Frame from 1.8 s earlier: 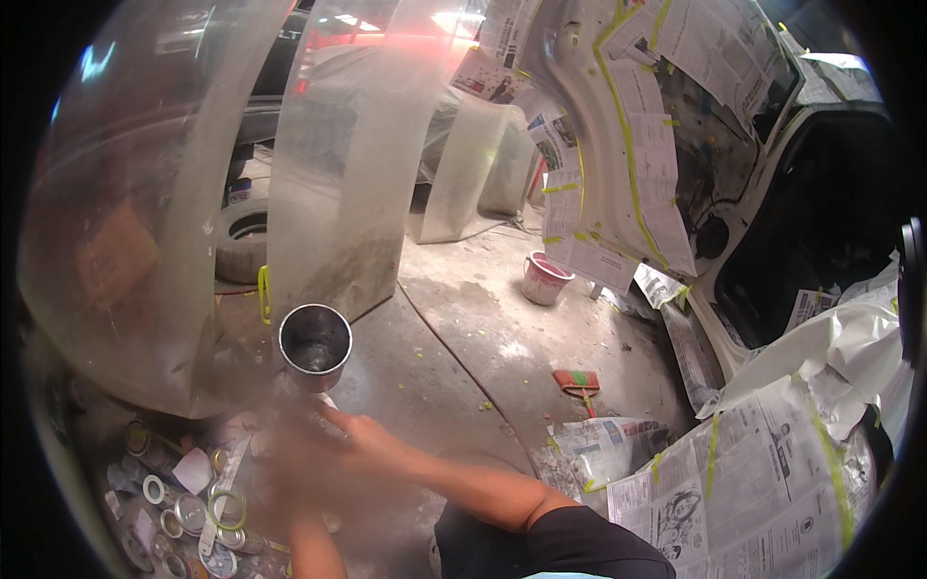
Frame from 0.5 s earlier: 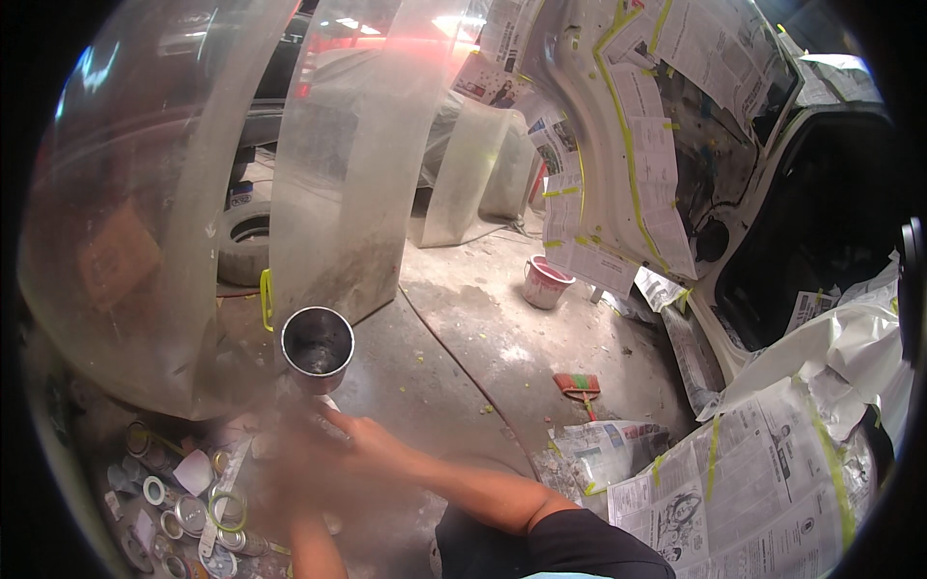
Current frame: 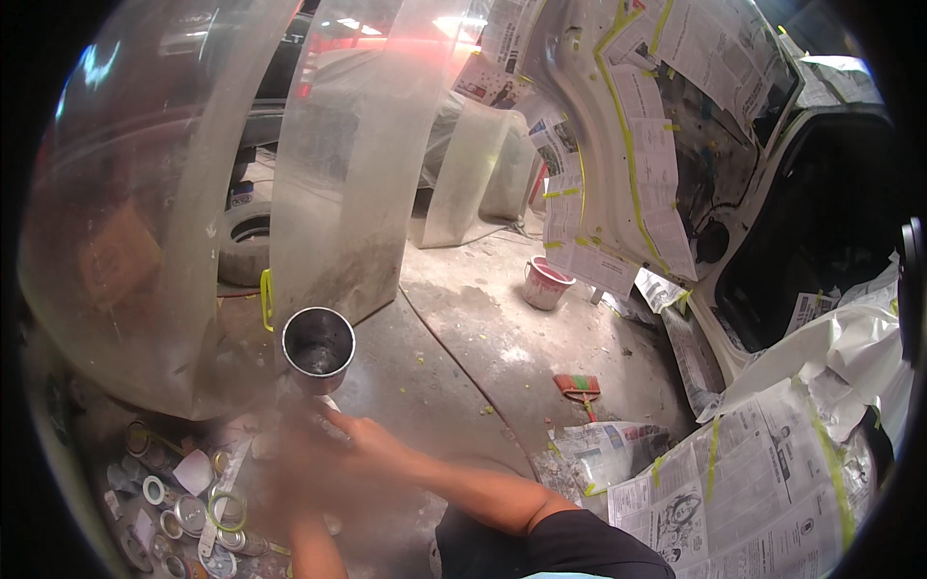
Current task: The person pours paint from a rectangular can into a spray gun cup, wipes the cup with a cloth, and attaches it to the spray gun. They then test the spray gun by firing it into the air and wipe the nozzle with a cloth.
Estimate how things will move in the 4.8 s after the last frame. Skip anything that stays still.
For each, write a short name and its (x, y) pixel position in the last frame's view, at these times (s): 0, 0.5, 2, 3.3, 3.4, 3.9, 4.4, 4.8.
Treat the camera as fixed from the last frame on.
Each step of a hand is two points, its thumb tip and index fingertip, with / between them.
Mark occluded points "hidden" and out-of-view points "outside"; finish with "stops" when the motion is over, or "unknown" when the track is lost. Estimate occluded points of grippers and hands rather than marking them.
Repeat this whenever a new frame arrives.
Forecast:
spray gun with metal cup: (319, 379) (319, 379) (318, 376) (334, 366) (333, 367) (337, 367) (330, 371) (323, 375)
left hand: (315, 419)/(317, 400) (315, 415)/(315, 398) (314, 412)/(318, 401) (289, 403)/(293, 392) (290, 405)/(290, 395) (275, 402)/(294, 383) (265, 410)/(284, 390) (266, 410)/(288, 393)
right hand: (323, 450)/(316, 415) (322, 450)/(316, 412) (322, 447)/(318, 412) (324, 412)/(340, 434) (321, 414)/(336, 435) (318, 436)/(311, 416) (320, 430)/(316, 436) (318, 431)/(312, 425)

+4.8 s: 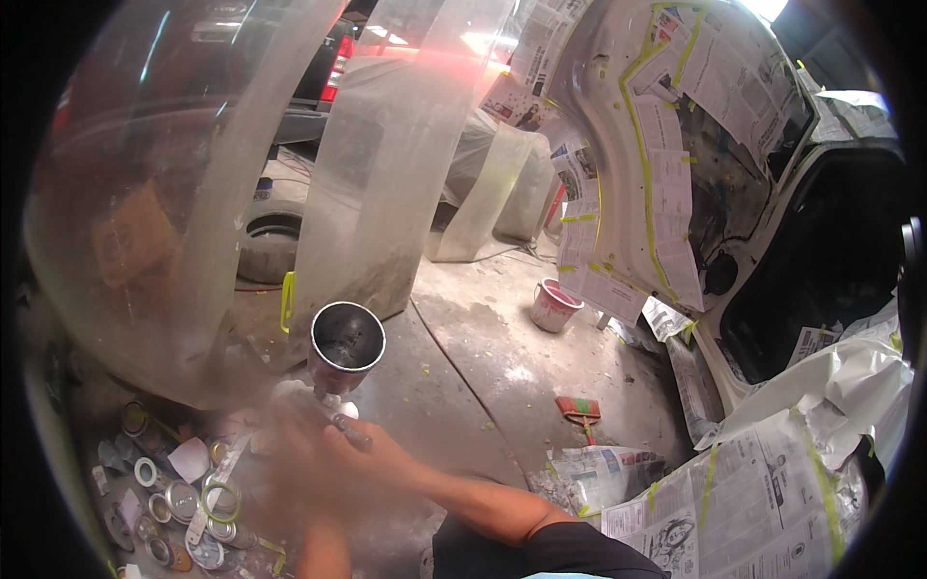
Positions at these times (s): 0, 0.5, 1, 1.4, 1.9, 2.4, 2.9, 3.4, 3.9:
right hand: (329, 431)/(321, 425) (332, 427)/(333, 443) (333, 425)/(337, 445) (333, 424)/(337, 443) (332, 427)/(334, 414) (330, 427)/(329, 438) (330, 427)/(326, 429) (329, 429)/(323, 417) (329, 428)/(325, 425)

